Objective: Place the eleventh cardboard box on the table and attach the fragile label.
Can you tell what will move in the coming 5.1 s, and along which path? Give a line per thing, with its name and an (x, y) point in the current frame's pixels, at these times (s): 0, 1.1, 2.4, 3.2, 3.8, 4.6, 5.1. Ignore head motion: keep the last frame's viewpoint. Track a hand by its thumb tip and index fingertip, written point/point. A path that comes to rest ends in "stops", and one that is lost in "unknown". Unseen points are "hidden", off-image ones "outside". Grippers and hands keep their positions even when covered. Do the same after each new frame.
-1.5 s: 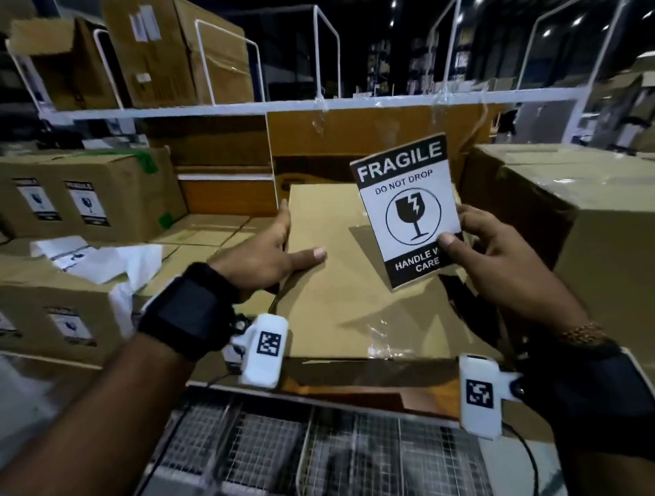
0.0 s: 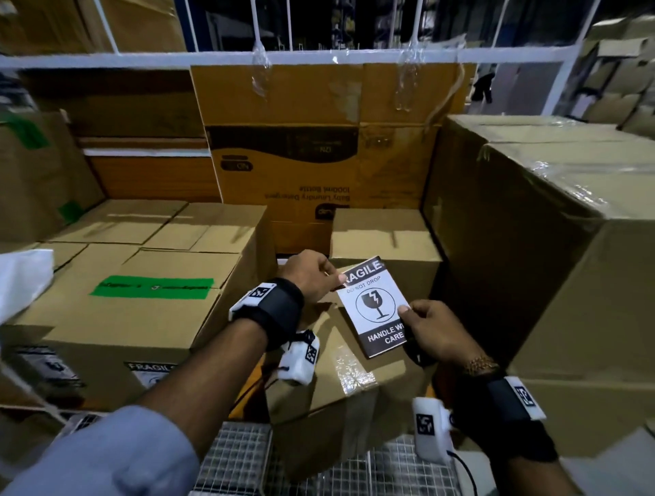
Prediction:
black and white fragile label: (372, 306) (361, 306) (360, 309) (360, 311) (366, 312) (357, 311) (358, 313)
left hand: (347, 275)/(337, 278) (338, 282)/(330, 281) (338, 287)/(324, 276) (330, 284)/(319, 239) (368, 332)/(359, 291) (365, 349)/(344, 280) (366, 348)/(344, 280)
right hand: (399, 304)/(397, 326) (387, 311)/(401, 310) (384, 310)/(399, 306) (384, 309)/(399, 306) (382, 315)/(403, 310) (371, 310)/(365, 284) (370, 311)/(367, 284)

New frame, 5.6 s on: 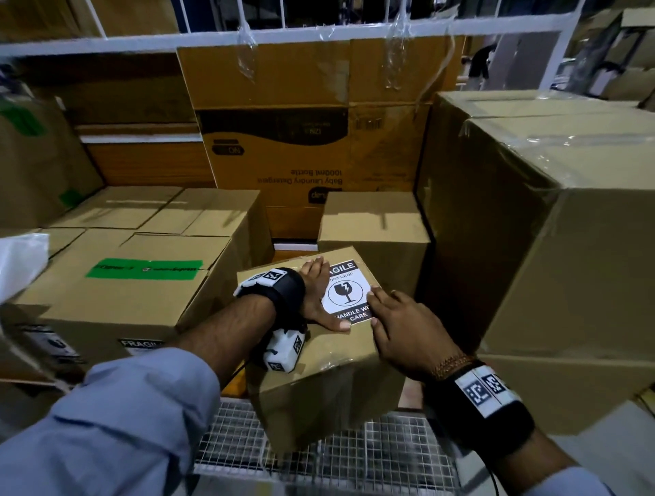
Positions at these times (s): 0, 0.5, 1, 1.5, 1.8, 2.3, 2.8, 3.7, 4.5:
left hand: (348, 325)/(328, 260) (344, 329)/(334, 261) (345, 327)/(329, 258) (331, 286)/(323, 258) (334, 298)/(324, 259) (334, 329)/(325, 257) (338, 316)/(323, 257) (335, 324)/(334, 267) (341, 308)/(334, 257)
right hand: (371, 317)/(369, 290) (359, 293)/(357, 275) (363, 299)/(357, 273) (385, 334)/(376, 310) (372, 312)/(379, 303) (361, 292)/(353, 258) (366, 283)/(372, 277) (362, 300)/(354, 274) (355, 302)/(348, 264)

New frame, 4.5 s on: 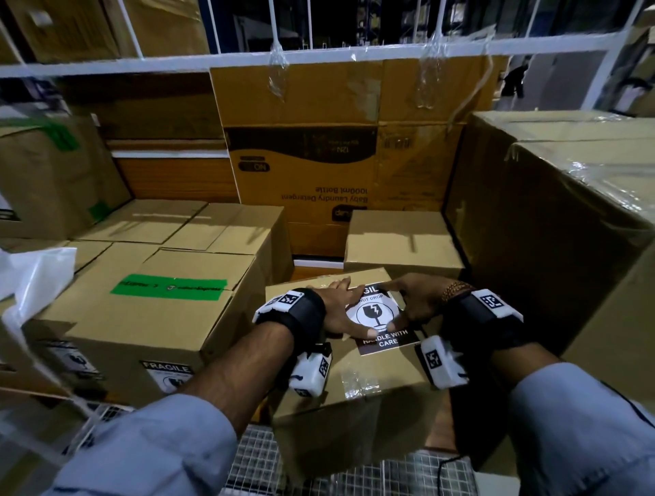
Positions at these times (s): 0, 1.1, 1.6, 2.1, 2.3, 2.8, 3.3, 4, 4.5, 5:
left hand: (373, 338)/(364, 281) (364, 355)/(359, 277) (362, 329)/(353, 281) (369, 324)/(359, 293) (370, 330)/(354, 298) (370, 331)/(353, 290) (370, 335)/(358, 283) stops
right hand: (387, 332)/(378, 289) (403, 337)/(386, 281) (406, 331)/(382, 292) (391, 311)/(384, 287) (395, 317)/(384, 291) (387, 283)/(391, 271) (366, 248)/(370, 251) (393, 261)/(379, 259) (387, 313)/(375, 301) (389, 323)/(376, 304)

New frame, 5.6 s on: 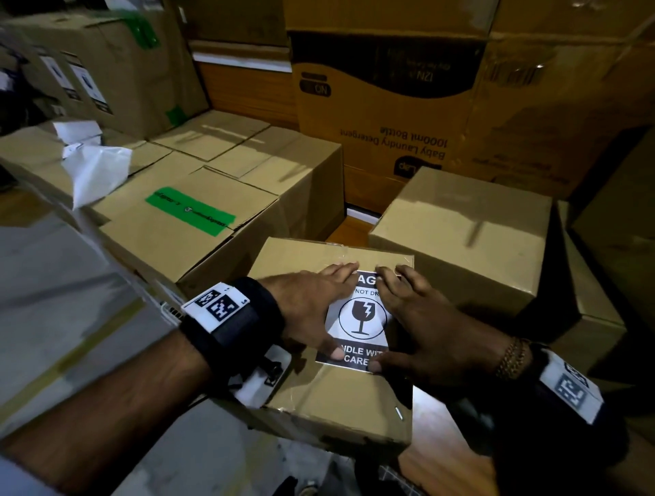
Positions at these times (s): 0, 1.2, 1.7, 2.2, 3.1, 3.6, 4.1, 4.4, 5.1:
left hand: (342, 351)/(361, 270) (333, 363)/(357, 263) (322, 373)/(350, 257) (323, 372)/(353, 260) (350, 351)/(365, 269) (347, 358)/(359, 263) (343, 353)/(359, 265) (342, 349)/(355, 258) (342, 342)/(349, 258)
right hand: (366, 365)/(373, 271) (368, 365)/(371, 266) (365, 358)/(367, 261) (384, 375)/(388, 259) (374, 372)/(363, 288) (370, 363)/(368, 280) (374, 364)/(363, 281) (365, 351)/(366, 276) (383, 333)/(386, 271)

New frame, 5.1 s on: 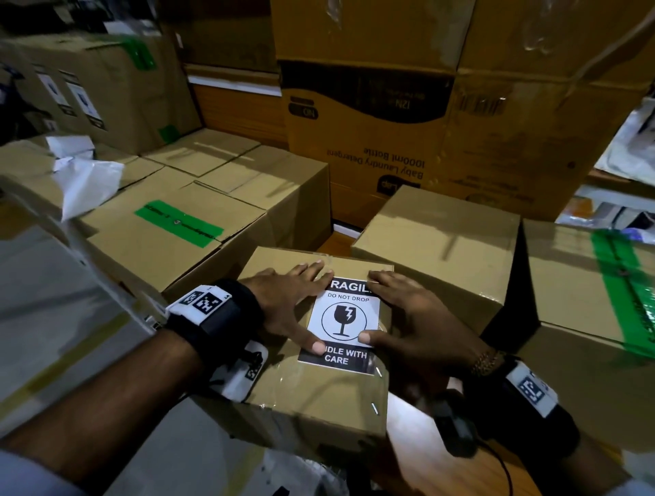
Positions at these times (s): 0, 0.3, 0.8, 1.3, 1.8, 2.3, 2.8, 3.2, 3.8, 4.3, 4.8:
black and white fragile label: (343, 321) (343, 321) (343, 321) (343, 321) (343, 321) (343, 321) (343, 321) (343, 321) (343, 321) (345, 323) (352, 336)
left hand: (323, 349)/(331, 269) (323, 348)/(331, 269) (311, 333)/(298, 272) (291, 311)/(279, 296) (301, 301)/(279, 266) (295, 307)/(275, 269) (296, 306)/(276, 270) (291, 309)/(274, 270) (284, 320)/(266, 272) (280, 318)/(244, 302) (254, 337)/(213, 293)
right hand: (360, 338)/(366, 281) (354, 335)/(361, 281) (336, 315)/(362, 298) (284, 279)/(292, 263) (309, 271)/(296, 249) (374, 302)/(363, 295) (319, 299)/(293, 266) (357, 301)/(350, 295) (368, 320)/(352, 291) (381, 328)/(368, 277) (350, 349)/(356, 263)

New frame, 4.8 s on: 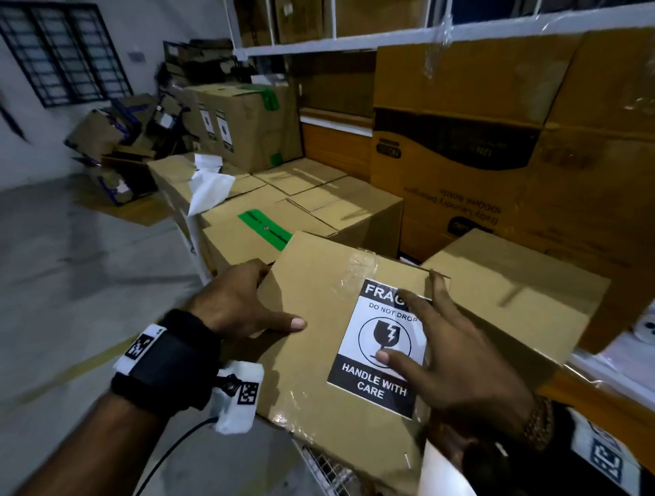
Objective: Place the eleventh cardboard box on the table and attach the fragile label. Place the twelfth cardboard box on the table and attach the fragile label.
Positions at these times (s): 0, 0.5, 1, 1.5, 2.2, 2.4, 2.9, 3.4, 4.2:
small cardboard box with clear tape: (338, 348) (291, 340) (103, 259) (156, 137) (216, 100) (231, 105) (252, 129) (248, 128) (228, 126)
black and white fragile label: (383, 343) (325, 351) (65, 269) (156, 128) (221, 100) (235, 110) (255, 137) (253, 138) (239, 136)
left hand: (302, 322)/(280, 282) (229, 318)/(218, 249) (30, 241)/(44, 165) (131, 143)/(113, 101) (207, 109)/(195, 91) (219, 116)/(210, 98) (237, 130)/(233, 123) (236, 128)/(229, 126) (183, 161)/(182, 154)
right hand: (378, 352)/(400, 282) (290, 360)/(358, 265) (55, 299)/(91, 138) (166, 139)/(193, 31) (232, 103)/(236, 52) (248, 115)/(252, 75) (266, 142)/(277, 95) (266, 144)/(266, 92) (168, 154)/(177, 148)

